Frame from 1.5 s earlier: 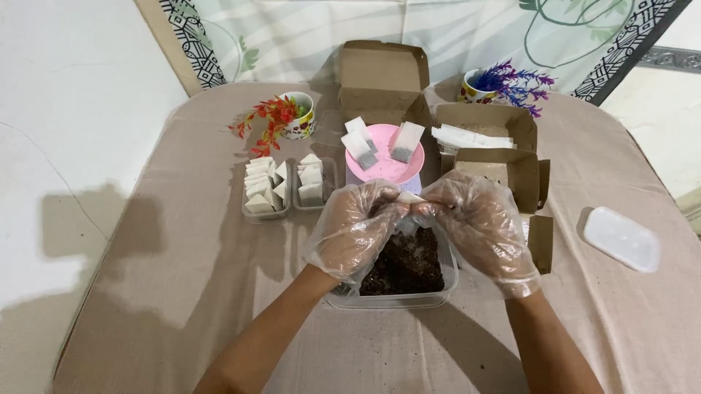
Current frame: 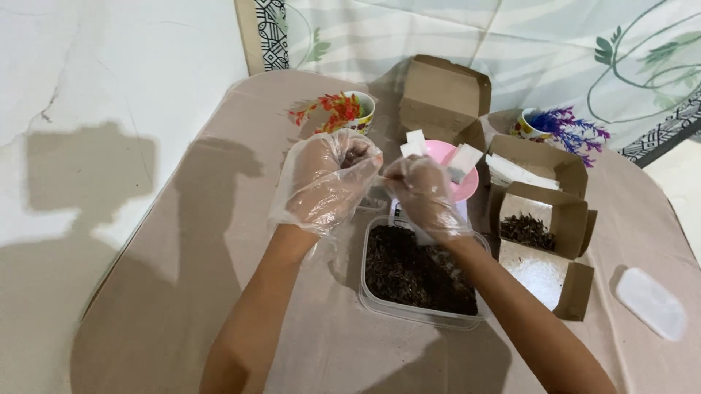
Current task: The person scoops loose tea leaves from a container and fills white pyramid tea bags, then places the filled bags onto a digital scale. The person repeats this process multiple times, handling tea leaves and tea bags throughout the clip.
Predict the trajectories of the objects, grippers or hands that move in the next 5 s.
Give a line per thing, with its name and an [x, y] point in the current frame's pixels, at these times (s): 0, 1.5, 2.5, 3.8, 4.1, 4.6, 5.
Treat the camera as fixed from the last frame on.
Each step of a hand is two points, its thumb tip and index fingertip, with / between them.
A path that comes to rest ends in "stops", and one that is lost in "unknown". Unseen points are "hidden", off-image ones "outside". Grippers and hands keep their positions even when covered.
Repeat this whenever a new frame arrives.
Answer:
left hand: [383, 164]/[385, 167] [369, 160]/[371, 167] [379, 179]/[372, 170] [399, 167]/[388, 158] [377, 167]/[376, 175] [380, 170]/[363, 183] [393, 180]/[373, 193]
right hand: [385, 183]/[384, 179] [381, 216]/[386, 213] [383, 211]/[386, 208] [373, 178]/[374, 176] [363, 168]/[365, 168] [382, 163]/[380, 162] [413, 236]/[419, 237]

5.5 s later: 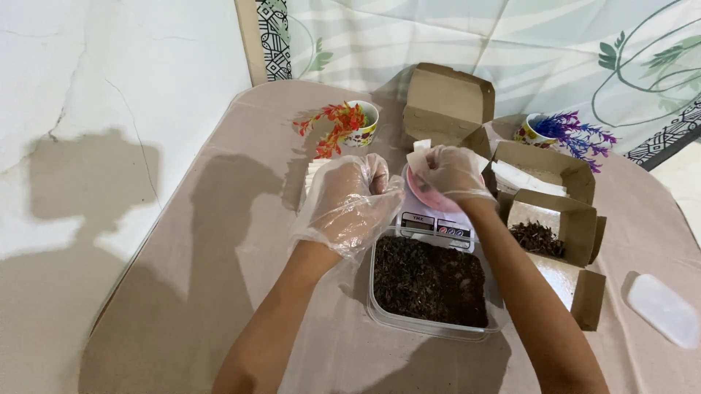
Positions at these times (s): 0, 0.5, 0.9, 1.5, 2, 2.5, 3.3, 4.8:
white filled tea bag: [418, 164] [420, 168] [463, 174] [515, 222] [539, 228] [527, 245] [549, 249] [546, 251]
left hand: [399, 189]/[381, 196] [406, 197]/[384, 206] [428, 202]/[412, 196] [470, 229]/[461, 229] [491, 223]/[481, 240] [478, 223]/[471, 222] [511, 231]/[499, 228] [494, 229]/[494, 215]
right hand: [418, 174]/[422, 175] [418, 171]/[427, 172] [441, 169]/[436, 162] [496, 200]/[488, 206] [503, 215]/[493, 207] [503, 217]/[508, 215] [503, 222]/[499, 214] [496, 224]/[493, 222]

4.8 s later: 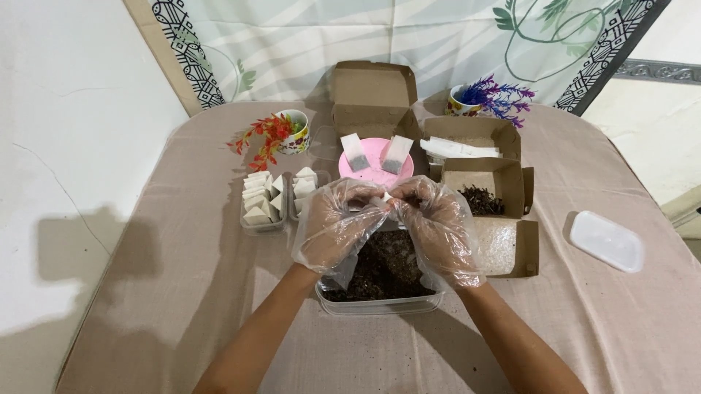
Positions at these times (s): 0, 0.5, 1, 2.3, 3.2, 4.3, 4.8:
white filled tea bag: [388, 208] [386, 211] [388, 216] [384, 213] [348, 176] hidden hidden
left hand: [383, 201]/[383, 188] [388, 196]/[375, 192] [397, 214]/[392, 198] [381, 207]/[375, 203] [308, 180]/[314, 174] [255, 166]/[260, 169] [292, 167]/[276, 175]
right hand: [385, 196]/[386, 194] [385, 199]/[384, 197] [396, 196]/[393, 193] [393, 195]/[393, 191] [360, 165]/[366, 166] [316, 172]/[325, 183] [312, 164]/[322, 168]

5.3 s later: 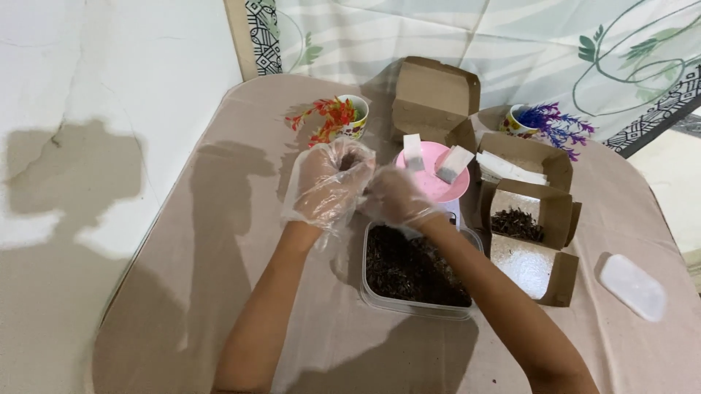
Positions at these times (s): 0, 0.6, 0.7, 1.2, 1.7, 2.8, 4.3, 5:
left hand: [379, 163]/[374, 164] [355, 168]/[349, 172] [344, 166]/[344, 167] [337, 178]/[335, 178] [341, 179]/[342, 182] [404, 211]/[401, 218] [420, 217]/[412, 223] [399, 193]/[411, 208]
right hand: [363, 191]/[372, 186] [359, 188]/[361, 186] [360, 190]/[361, 187] [431, 205]/[431, 207] [457, 222]/[449, 216] [422, 250]/[426, 256] [416, 253]/[422, 253] [392, 277]/[397, 268]

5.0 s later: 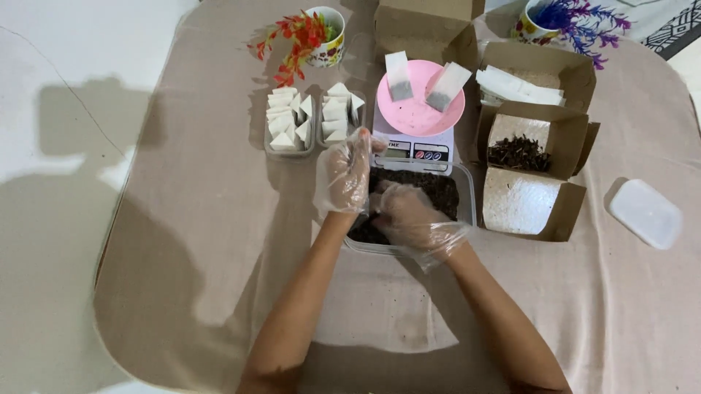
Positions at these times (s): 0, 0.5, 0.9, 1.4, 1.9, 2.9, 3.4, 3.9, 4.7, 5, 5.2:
left hand: [368, 129]/[385, 145] [364, 129]/[384, 145] [363, 131]/[383, 145] [362, 132]/[382, 147] [367, 133]/[385, 146] [368, 135]/[386, 149] [369, 132]/[387, 149] [367, 140]/[386, 142] [366, 131]/[384, 149] [369, 137]/[386, 144] [372, 145]/[384, 142]
right hand: [371, 220]/[377, 210] [411, 201]/[409, 196] [369, 219]/[373, 216] [398, 194]/[392, 189] [409, 192]/[405, 183] [534, 144]/[535, 137] [437, 192]/[438, 195] [423, 187]/[422, 185] [519, 135]/[514, 139] [534, 139]/[523, 137] [434, 190]/[432, 187]

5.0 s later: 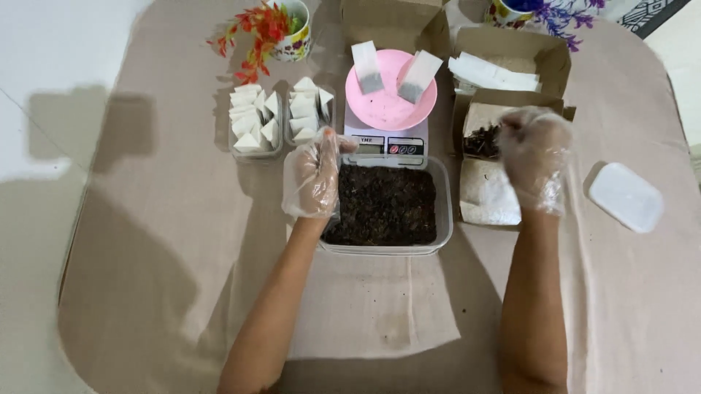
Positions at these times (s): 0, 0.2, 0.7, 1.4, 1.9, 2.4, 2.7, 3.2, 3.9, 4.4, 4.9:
right hand: [509, 126]/[497, 125] [408, 186]/[406, 182] [386, 189]/[368, 178] [363, 202]/[370, 193] [385, 191]/[392, 191] [384, 208]/[384, 202] [389, 198]/[388, 195] [403, 194]/[396, 189] [511, 116]/[508, 116] [394, 212]/[395, 199] [391, 182]/[386, 181]

